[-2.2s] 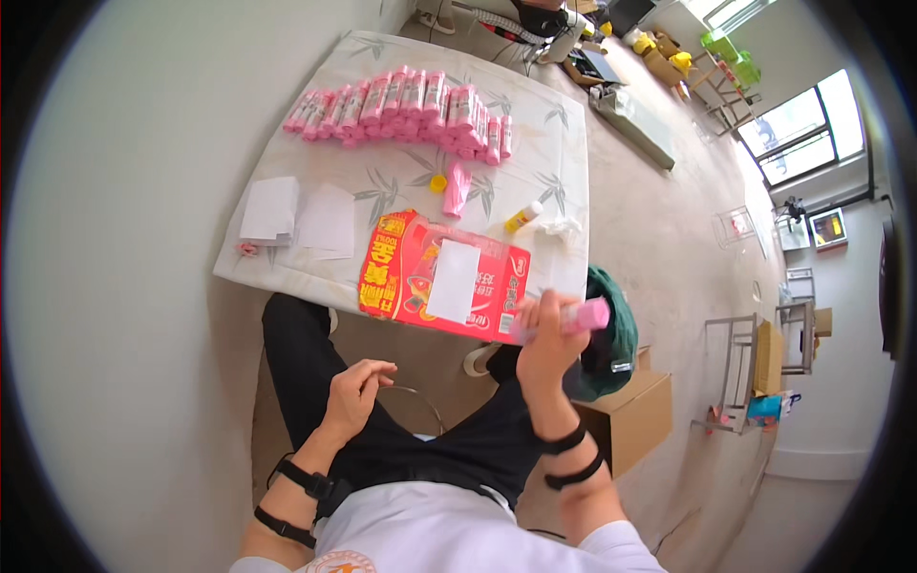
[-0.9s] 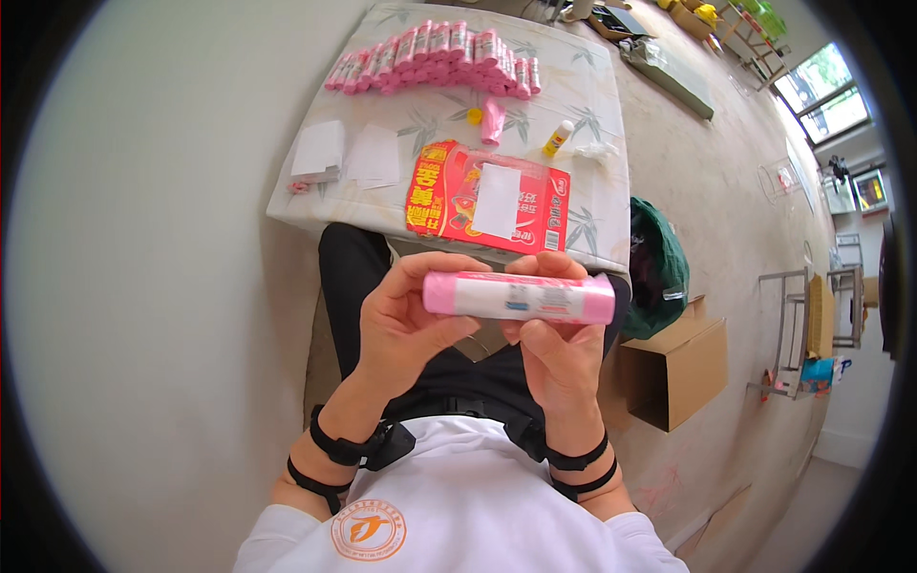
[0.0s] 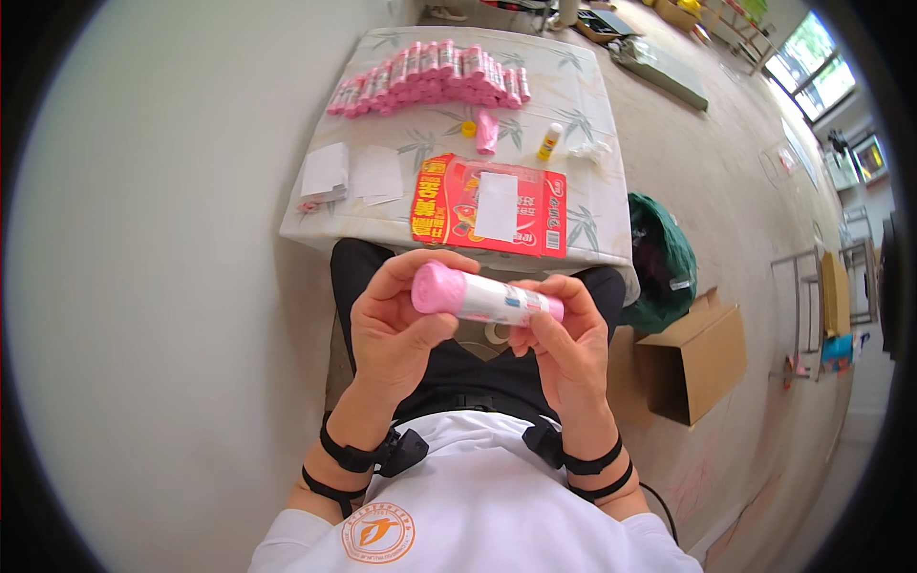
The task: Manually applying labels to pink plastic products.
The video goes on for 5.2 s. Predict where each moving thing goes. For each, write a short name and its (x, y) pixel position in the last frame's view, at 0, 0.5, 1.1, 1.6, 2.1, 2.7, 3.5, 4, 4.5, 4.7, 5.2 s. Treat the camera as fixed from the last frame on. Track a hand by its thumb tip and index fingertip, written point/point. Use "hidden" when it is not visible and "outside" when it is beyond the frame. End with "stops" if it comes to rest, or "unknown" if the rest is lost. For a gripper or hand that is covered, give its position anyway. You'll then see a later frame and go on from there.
labeled pink bag roll: (489, 298) (486, 280) (475, 238) (467, 240) (474, 252) (493, 258) (478, 262) (490, 263) (456, 238) (450, 181) (442, 174)
left hand: (451, 321)/(438, 250) (495, 298)/(480, 225) (446, 204)/(484, 210) (458, 233)/(481, 237) (457, 238)/(492, 243) (498, 303)/(517, 280) (464, 284)/(505, 286) (485, 349)/(491, 300) (434, 268)/(433, 235) (436, 211)/(435, 197) (399, 171)/(421, 177)
right hand: (533, 315)/(538, 280) (484, 335)/(506, 286) (478, 285)/(508, 256) (515, 251)/(494, 265) (523, 233)/(510, 220) (487, 255)/(499, 211) (519, 229)/(483, 234) (466, 266)/(471, 274) (477, 263)/(476, 247) (460, 216)/(468, 201) (478, 177)/(468, 193)

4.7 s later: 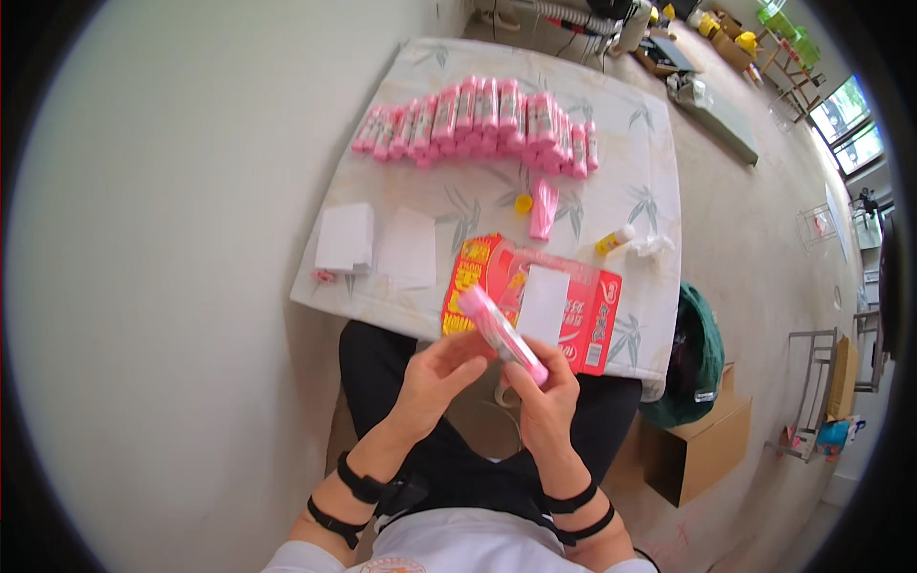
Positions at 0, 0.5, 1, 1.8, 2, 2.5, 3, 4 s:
labeled pink bag roll: (503, 334) (495, 329) (501, 327) (418, 179) (400, 115) (421, 124) stops
pink plastic bag roll: (543, 208) (543, 208) (543, 208) (543, 208) (543, 208) (543, 208) (543, 208) (488, 392)
left hand: (479, 362)/(479, 332) (440, 304)/(464, 301) (461, 328)/(482, 332) (417, 180)/(416, 173) (399, 119)/(393, 108) (415, 185)/(418, 173) (500, 349)/(505, 341) (497, 393)/(501, 369)
right hand: (506, 369)/(517, 343) (535, 318)/(519, 332) (529, 305)/(522, 311) (501, 327)/(510, 297) (510, 353)/(515, 333) (557, 328)/(563, 328) (536, 238)/(562, 234) (569, 380)/(566, 382)

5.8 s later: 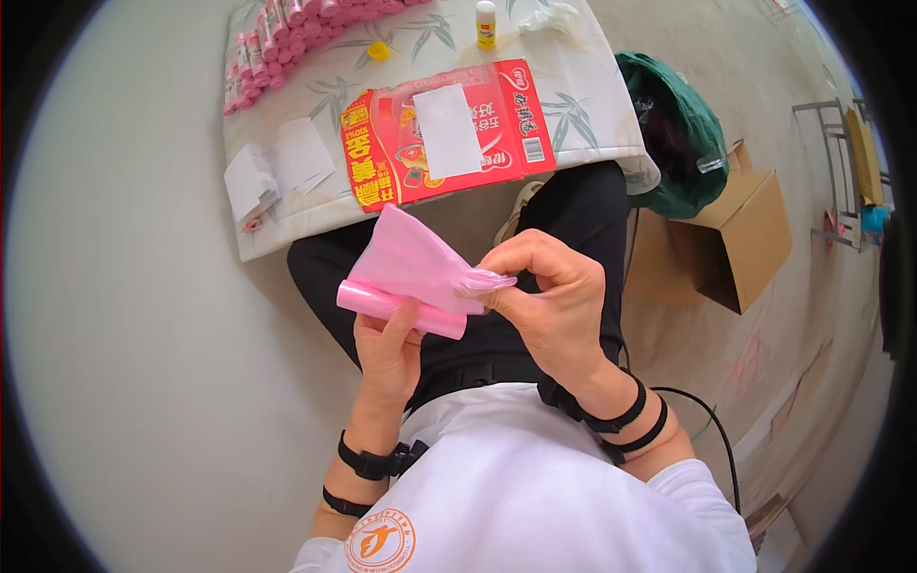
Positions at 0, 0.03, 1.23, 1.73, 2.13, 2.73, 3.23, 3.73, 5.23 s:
pink plastic bag roll: (403, 309) (404, 309) (431, 267) (432, 266) (448, 267) (471, 272) (477, 285) (467, 277) (456, 167)
left hand: (407, 299)/(397, 273) (410, 299)/(401, 274) (436, 252)/(430, 236) (434, 253)/(423, 227) (440, 254)/(430, 227) (437, 274)/(438, 261) (439, 268)/(448, 259) (435, 282)/(419, 283) (432, 166)/(432, 161)
right hand: (478, 283)/(480, 273) (480, 284)/(482, 274) (484, 288)/(494, 252) (474, 278)/(478, 248) (472, 271)/(479, 227) (504, 264)/(490, 232) (502, 287)/(503, 255) (502, 293)/(497, 260) (488, 155)/(488, 159)

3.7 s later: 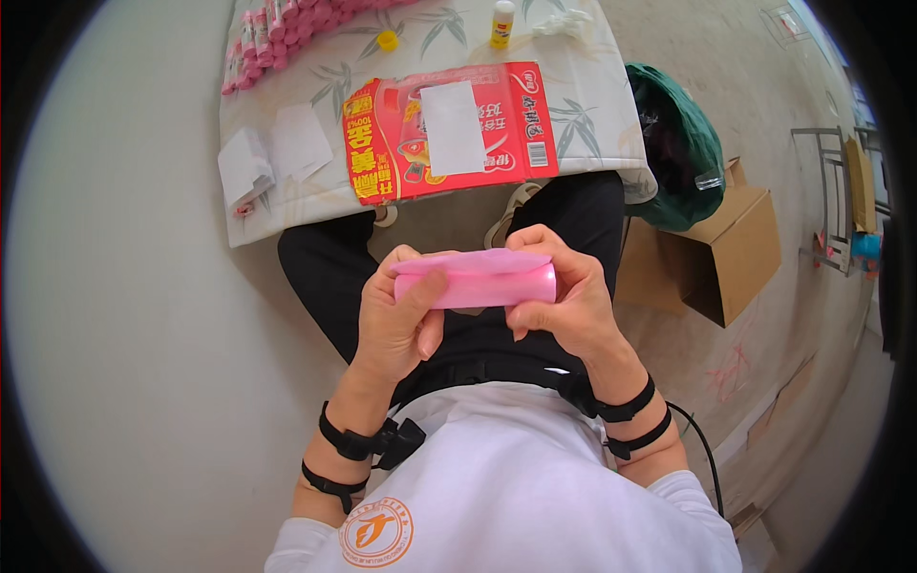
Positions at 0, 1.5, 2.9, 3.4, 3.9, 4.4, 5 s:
pink plastic bag roll: (474, 282) (458, 164) (461, 159) stops
left hand: (439, 285)/(422, 285) (434, 162)/(433, 156) (443, 160)/(442, 147) (447, 169)/(454, 152) (446, 161)/(454, 154) stops
right hand: (509, 301)/(505, 267) (491, 155)/(490, 159) (483, 151)/(500, 159) (482, 149)/(497, 161) (508, 175)/(495, 182) stops

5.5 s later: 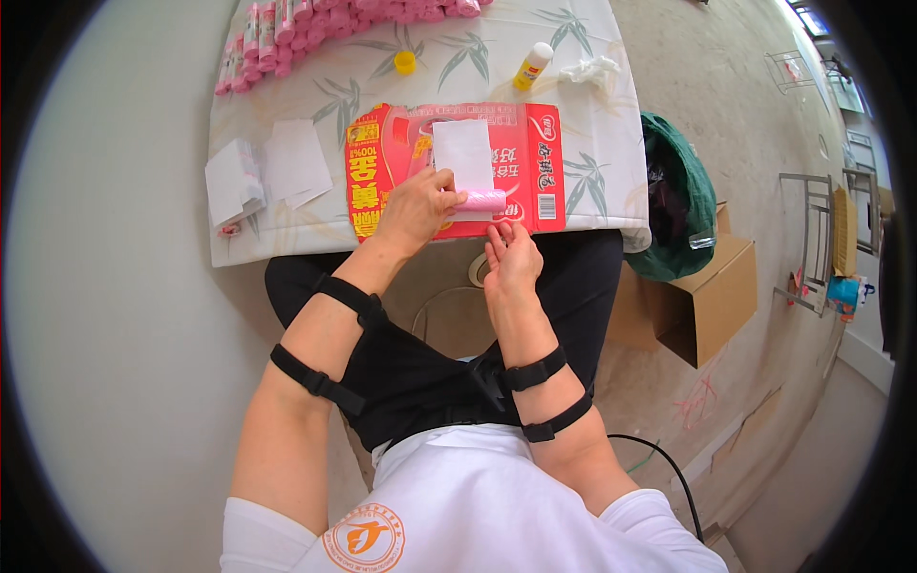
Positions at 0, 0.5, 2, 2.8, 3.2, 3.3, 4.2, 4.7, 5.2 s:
pink plastic bag roll: (470, 201) (470, 200) (465, 191) (458, 184) (456, 179) (456, 177) (453, 175) (440, 156) (388, 195)
white-backed paper label: (463, 165) (464, 166) (462, 159) (461, 155) (461, 153) (461, 151) (459, 147) (436, 140) (399, 177)
left hand: (451, 210)/(463, 198) (451, 213)/(464, 196) (453, 199)/(458, 189) (454, 179)/(448, 175) (438, 168)/(429, 150) (438, 172)/(433, 148) (446, 197)/(441, 173) (429, 186)/(429, 156) (376, 222)/(393, 188)
right hand: (519, 219)/(509, 219) (522, 212)/(504, 211) (483, 194)/(487, 188) (478, 205)/(473, 180) (476, 193)/(471, 173) (475, 191)/(471, 173) (473, 180)/(472, 171) (467, 180)/(469, 143) (442, 227)/(450, 181)

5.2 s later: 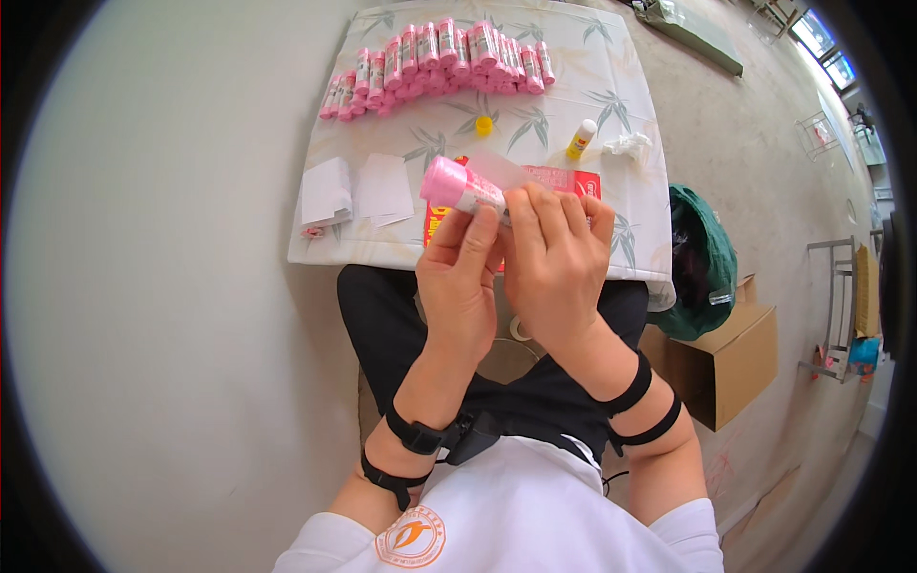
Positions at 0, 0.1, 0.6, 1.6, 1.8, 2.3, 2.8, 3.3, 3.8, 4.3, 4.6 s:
pink plastic bag roll: (483, 198) (486, 202) (486, 240) (469, 231) (435, 208) (408, 217) (491, 282) (491, 290) (491, 278) (525, 277) (526, 281)
white-backed paper label: (491, 188) (493, 193) (497, 236) (470, 214) (438, 190) (414, 192) (500, 276) (506, 287) (521, 276) (545, 284) (545, 294)
left hand: (473, 212)/(484, 198) (460, 208)/(482, 203) (420, 218)/(486, 234) (458, 226)/(464, 218) (430, 209)/(446, 196) (423, 225)/(415, 208) (487, 273)/(494, 235) (479, 267)/(491, 252) (502, 264)/(504, 235) (522, 264)/(553, 234) (536, 260)/(565, 241)
right hand: (513, 224)/(523, 192) (510, 230)/(520, 200) (506, 274)/(522, 251) (481, 265)/(494, 235) (420, 231)/(436, 204) (407, 251)/(411, 220) (513, 310)/(524, 269) (542, 348)/(594, 223) (534, 306)/(517, 229) (556, 323)/(533, 267) (552, 325)/(534, 268)

